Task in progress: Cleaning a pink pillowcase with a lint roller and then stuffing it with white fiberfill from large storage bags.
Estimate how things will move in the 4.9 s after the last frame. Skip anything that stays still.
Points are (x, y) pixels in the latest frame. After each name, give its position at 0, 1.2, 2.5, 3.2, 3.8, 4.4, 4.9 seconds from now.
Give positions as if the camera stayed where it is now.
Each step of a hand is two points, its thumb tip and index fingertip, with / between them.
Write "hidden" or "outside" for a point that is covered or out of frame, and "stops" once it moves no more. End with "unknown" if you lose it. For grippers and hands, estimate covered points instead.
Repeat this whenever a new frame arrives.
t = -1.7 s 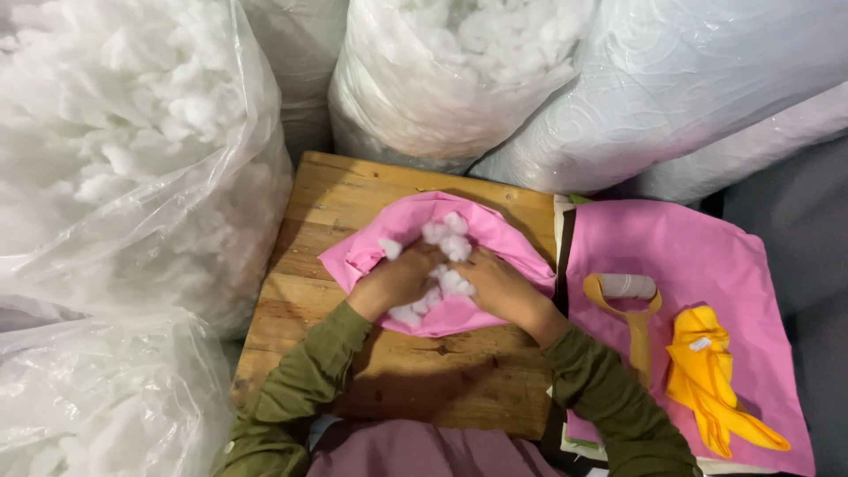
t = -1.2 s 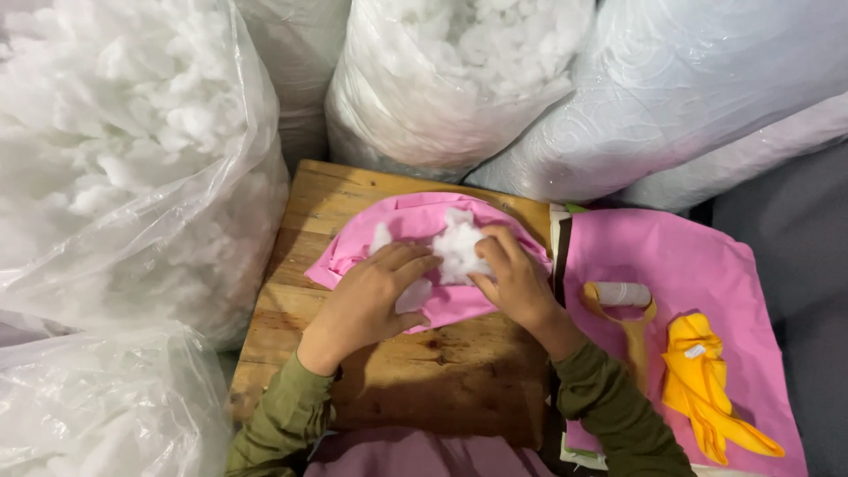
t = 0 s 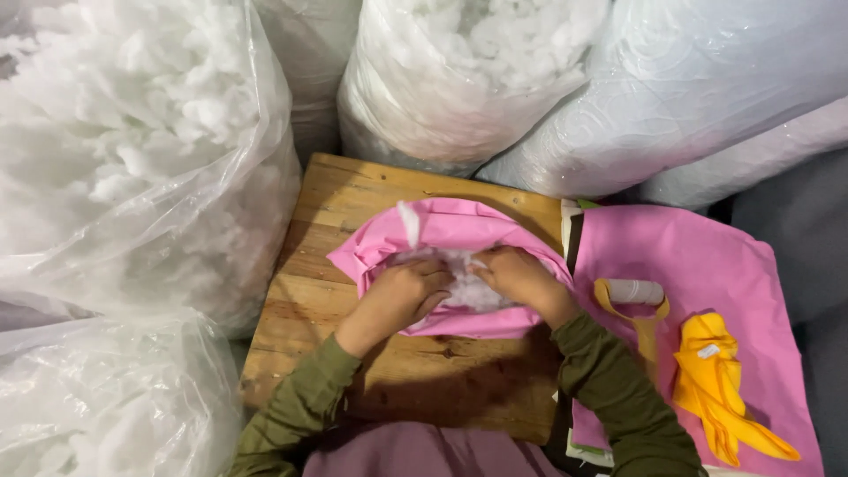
pink pillowcase: (448, 268) (436, 289) (458, 297) stops
clear plastic bag of fiberfill: (464, 80) (464, 80) (464, 80) (464, 36) (458, 99) stops
handful of white fiberfill: hidden hidden hidden hidden hidden (528, 48) (544, 217)
left hand: (442, 289)/(444, 280) (390, 276)/(406, 261) (451, 237)/(458, 194) (446, 111)/(441, 131) (455, 93)/outside (448, 101)/(460, 46) (503, 339)/(500, 179)
right hand: (474, 276)/(472, 268) (432, 296)/(429, 291) (509, 281)/(502, 272) (509, 106)/(510, 138) (469, 79)/outside (522, 53)/(514, 47) (522, 259)/(529, 240)

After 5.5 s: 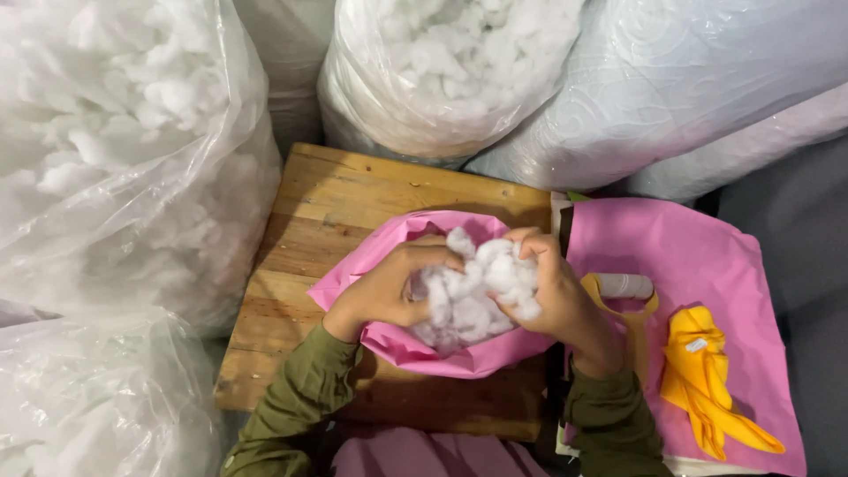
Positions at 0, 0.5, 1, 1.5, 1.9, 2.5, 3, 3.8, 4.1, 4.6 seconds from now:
pink pillowcase: (440, 294) (440, 294) (448, 288) (438, 287) (445, 289) (462, 296) (451, 287) stops
handful of white fiberfill: (484, 278) (480, 282) (461, 288) hidden hidden hidden hidden hidden hidden hidden
left hand: (458, 309)/(459, 271) (424, 286)/(440, 265) (418, 311)/(415, 284) (428, 291)/(439, 278) (385, 287)/(355, 249) (356, 246)/(354, 218) (446, 292)/(453, 284) (407, 286)/(419, 233) (421, 316)/(429, 284) (421, 309)/(430, 252)
right hand: (493, 286)/(520, 258) (507, 291)/(512, 284) (502, 283)/(512, 275) (468, 294)/(464, 294) (554, 310)/(565, 286) (599, 282)/(593, 268) (482, 305)/(467, 291) (479, 326)/(456, 305) (479, 331)/(457, 304) (474, 324)/(468, 318)

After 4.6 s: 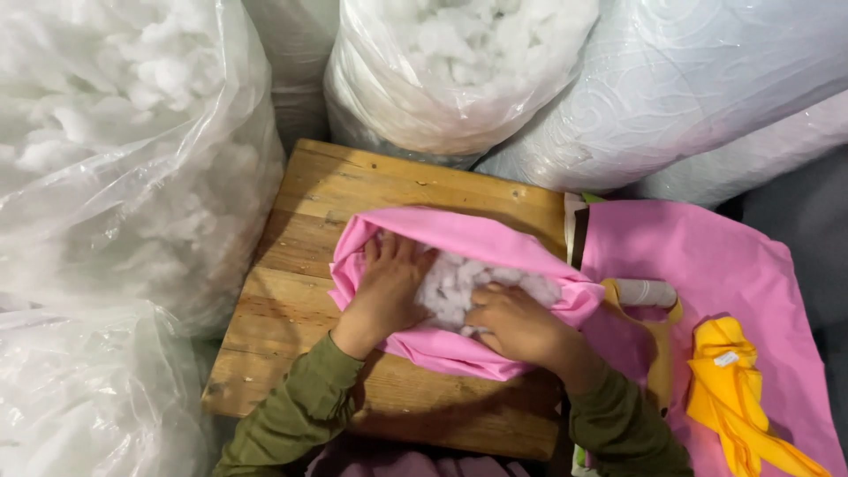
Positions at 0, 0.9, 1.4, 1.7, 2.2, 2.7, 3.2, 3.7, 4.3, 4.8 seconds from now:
pink pillowcase: (461, 291) (441, 281) stops
handful of white fiberfill: hidden hidden outside outside (477, 287) (460, 262) (437, 280) (435, 268) (451, 278) hidden
left hand: (425, 317)/(436, 256) (413, 40)/outside (462, 24)/outside (527, 21)/outside (442, 274)/(465, 243) (402, 253)/(420, 230) (406, 242)/(417, 213) (380, 213)/(409, 215) (392, 266)/(388, 266) (445, 292)/(456, 268)
right hand: (481, 334)/(475, 327) outside outside outside (500, 297)/(488, 285) (512, 280)/(518, 251) (470, 295)/(468, 288) (475, 285)/(460, 273) (495, 272)/(505, 270) (467, 308)/(452, 291)

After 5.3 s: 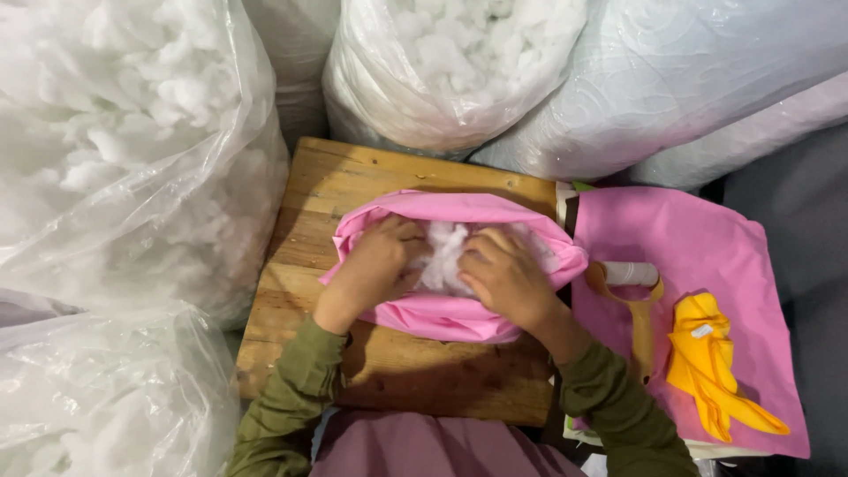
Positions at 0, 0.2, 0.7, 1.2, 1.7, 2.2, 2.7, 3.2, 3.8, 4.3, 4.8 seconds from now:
pink pillowcase: (454, 266) (452, 274) (460, 284) (459, 284) (458, 286) (462, 293) (461, 276) (458, 263) stops
clear plastic bag of fiberfill: (450, 72) (450, 72) (450, 72) (450, 72) (450, 72) (450, 72) (450, 72) (450, 72) outside (462, 22) (452, 31)
handful of white fiberfill: hidden hidden hidden hidden hidden hidden hidden hidden hidden (482, 19) (488, 57)
left hand: (415, 275)/(427, 252) (416, 298)/(428, 249) (422, 313)/(431, 295) (413, 297)/(427, 251) (439, 329)/(454, 283) (444, 309)/(446, 282) (381, 281)/(370, 257) (359, 294)/(328, 221) outside (433, 49)/(455, 7) (460, 93)/(470, 26)
right hand: (463, 276)/(467, 265) (474, 319)/(465, 296) (462, 292)/(457, 258) (497, 318)/(483, 281) (479, 301)/(464, 274) (502, 303)/(490, 278) (550, 271)/(549, 239) (552, 279)/(547, 217) outside (491, 51)/outside (474, 98)/outside

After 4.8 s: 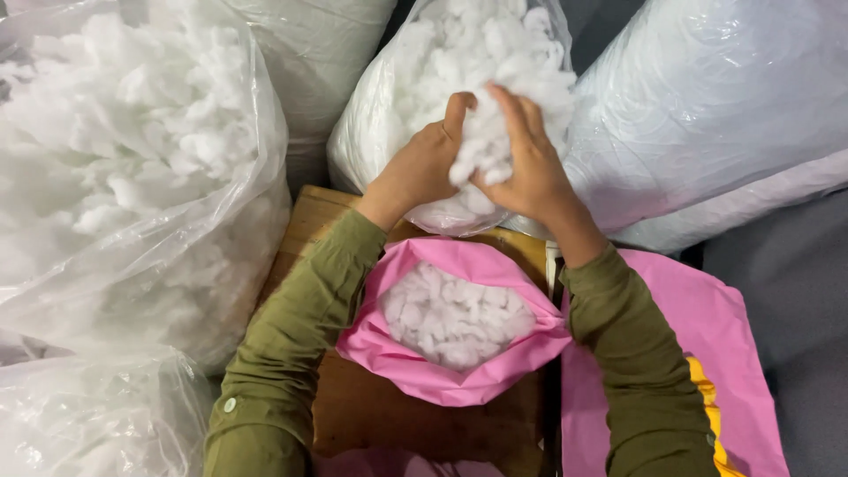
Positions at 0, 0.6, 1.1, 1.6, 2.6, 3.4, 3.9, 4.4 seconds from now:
pink pillowcase: (454, 322) (454, 322) (454, 322) (454, 322) (454, 322) (454, 322) (447, 316) (440, 333)
clear plastic bag of fiberfill: (453, 117) (451, 117) (455, 128) (462, 150) (458, 161) stops
handful of white fiberfill: (485, 139) (506, 104) (642, 140) (488, 292) (474, 320) (460, 320) (452, 309) hidden
left hand: (457, 167)/(470, 113) (451, 142)/(450, 139) (441, 99)/(419, 23) (442, 104)/(444, 79) (454, 334)/(455, 282) (416, 306)/(407, 280) (416, 315)/(410, 297) (423, 319)/(415, 314)
right hand: (471, 173)/(494, 92) (494, 115)/(505, 85) (620, 162)/(663, 91) (492, 321)/(495, 264) (512, 313)/(525, 295) (515, 337)/(524, 307) (496, 316)/(505, 318) (504, 341)/(496, 309)

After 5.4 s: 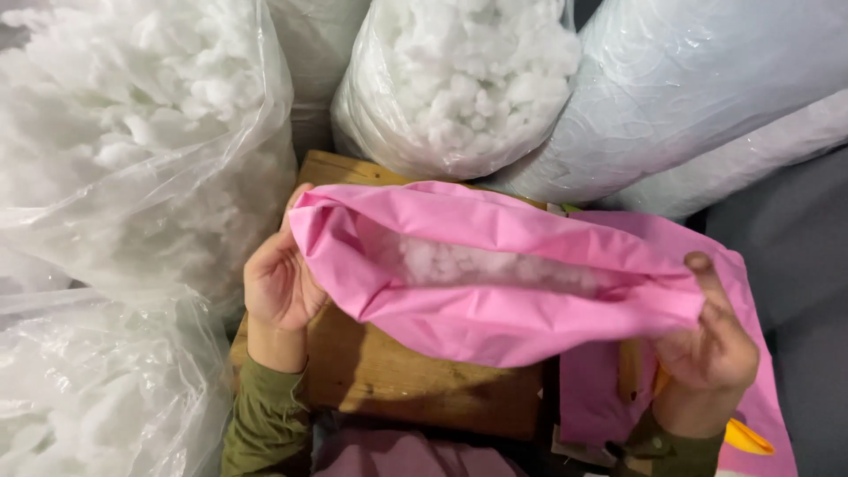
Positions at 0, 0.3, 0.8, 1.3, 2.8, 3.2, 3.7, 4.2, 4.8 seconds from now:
pink pillowcase: (490, 274) (489, 330) (469, 278) (446, 318) (434, 310) stops
left hand: (295, 230)/(308, 187) (320, 293)/(302, 294) (298, 193)/(291, 127) (330, 420)/(356, 385) (435, 277)/(424, 234) (424, 262)/(403, 222) (437, 276)/(427, 230) (429, 257)/(418, 219) (412, 254)/(390, 217)
right hand: (696, 307)/(688, 261) (646, 330)/(678, 303) (679, 280)/(632, 237) (563, 412)/(531, 392) (471, 254)/(476, 226) (493, 242)/(503, 225) (465, 254)/(472, 226) (457, 253)/(459, 225) (490, 244)/(501, 220)

